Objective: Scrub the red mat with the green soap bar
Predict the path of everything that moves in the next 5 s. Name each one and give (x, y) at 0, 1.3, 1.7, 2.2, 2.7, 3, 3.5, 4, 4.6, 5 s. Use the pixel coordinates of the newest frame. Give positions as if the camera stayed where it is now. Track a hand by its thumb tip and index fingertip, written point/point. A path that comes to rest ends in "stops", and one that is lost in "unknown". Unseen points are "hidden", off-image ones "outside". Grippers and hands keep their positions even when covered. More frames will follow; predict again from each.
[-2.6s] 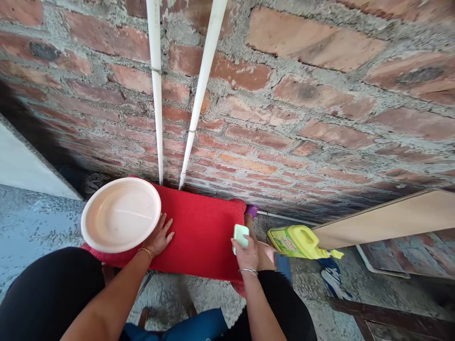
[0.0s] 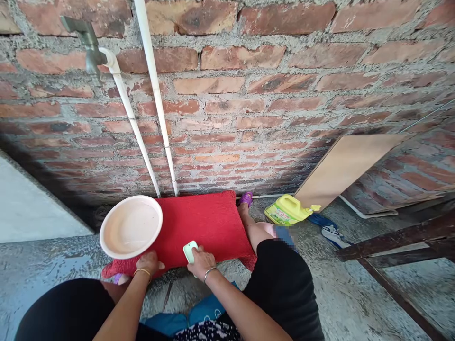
light green soap bar: (191, 252) hidden (186, 254) (196, 248) (191, 246) (189, 246) (183, 248) (198, 237) stops

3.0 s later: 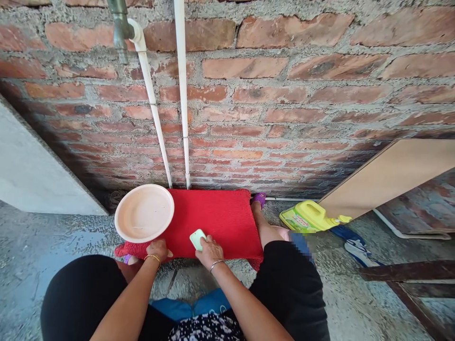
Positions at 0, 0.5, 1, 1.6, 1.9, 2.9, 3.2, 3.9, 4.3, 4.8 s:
light green soap bar: (198, 240) (192, 241) (208, 233) (211, 231) (207, 230) (188, 245) (203, 240) (238, 229) (248, 237) (248, 237)
right hand: (200, 252)/(201, 244) (195, 252)/(196, 245) (206, 242)/(210, 239) (207, 239)/(211, 236) (204, 239)/(208, 235) (194, 260)/(192, 248) unknown

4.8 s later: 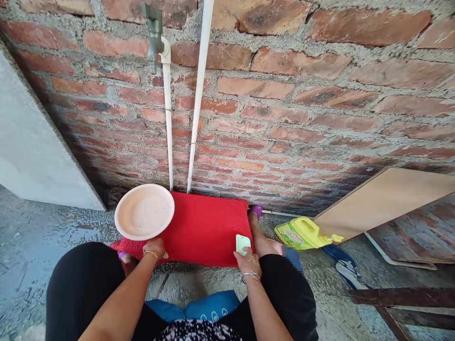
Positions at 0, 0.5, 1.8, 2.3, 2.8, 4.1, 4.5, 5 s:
light green soap bar: (243, 245) (243, 245) (240, 244) (240, 243) hidden (183, 230) (230, 231) (192, 233)

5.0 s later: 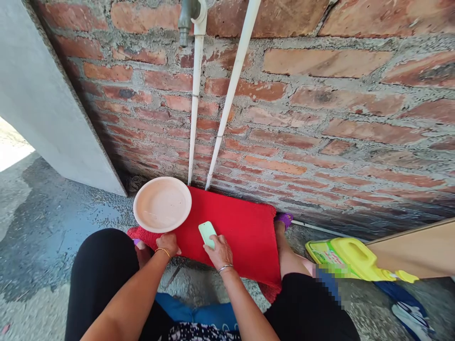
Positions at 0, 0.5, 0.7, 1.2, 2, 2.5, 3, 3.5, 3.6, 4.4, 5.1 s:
light green soap bar: (208, 234) (204, 229) (196, 226) (196, 220) (194, 224) (198, 222) (197, 216) (254, 237) (256, 237) (270, 245) (253, 244)
left hand: (177, 255)/(175, 242) (177, 254)/(174, 243) (177, 254)/(174, 242) (177, 254)/(174, 242) (177, 254)/(175, 243) (177, 254)/(175, 243) (177, 254)/(175, 243) (175, 255)/(175, 245) (175, 256)/(175, 245) (175, 254)/(174, 244) (183, 248)/(184, 244)
right hand: (206, 246)/(209, 240) (202, 239)/(205, 234) (196, 237)/(198, 232) (192, 229)/(198, 225) (187, 233)/(193, 233) (192, 229)/(197, 228) (192, 224)/(197, 223) (243, 237)/(250, 242) (245, 237)/(252, 241) (259, 247)/(266, 249) (249, 252)/(252, 249)

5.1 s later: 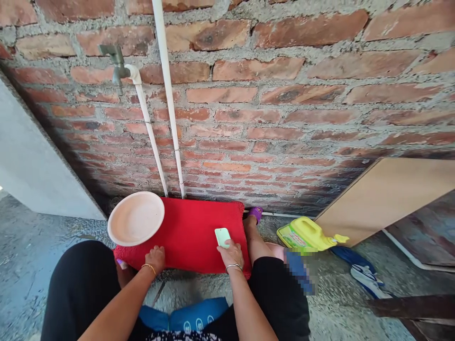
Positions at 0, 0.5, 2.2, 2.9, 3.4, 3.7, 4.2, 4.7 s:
light green soap bar: (223, 238) (209, 227) hidden (203, 222) (181, 217) (208, 216) (198, 240) (212, 241)
left hand: (160, 255)/(162, 252) (173, 270)/(166, 245) (175, 269)/(168, 244) (176, 262)/(170, 244) (174, 254)/(166, 242) (173, 255)/(166, 242) (170, 255)/(165, 243) (145, 252)/(148, 251)
right hand: (220, 246)/(223, 242) (209, 237)/(211, 231) unknown

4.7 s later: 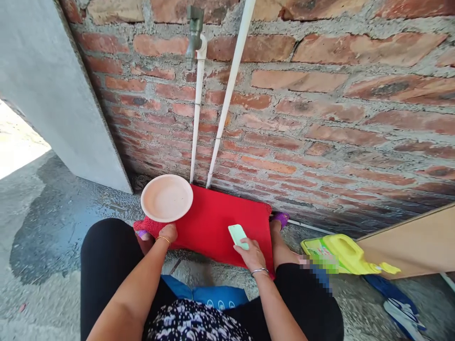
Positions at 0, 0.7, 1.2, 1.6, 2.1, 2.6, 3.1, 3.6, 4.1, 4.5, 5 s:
light green soap bar: (238, 236) (212, 247) (188, 243) (245, 258) (212, 242) (255, 254) (227, 244) (245, 242) (255, 244) (246, 246) (223, 239)
left hand: (172, 231)/(173, 231) (168, 229)/(169, 230) (170, 229)/(171, 230) (179, 230)/(180, 229) (188, 244)/(180, 232) stops
right hand: (236, 246)/(238, 243) (220, 259)/(212, 247) (196, 254)/(190, 244) (253, 273)/(247, 259) (212, 259)/(213, 242) (251, 263)/(254, 253) (222, 258)/(228, 247) (241, 255)/(246, 245) (252, 257)/(255, 248) (249, 260)/(248, 247) (226, 252)/(225, 242)

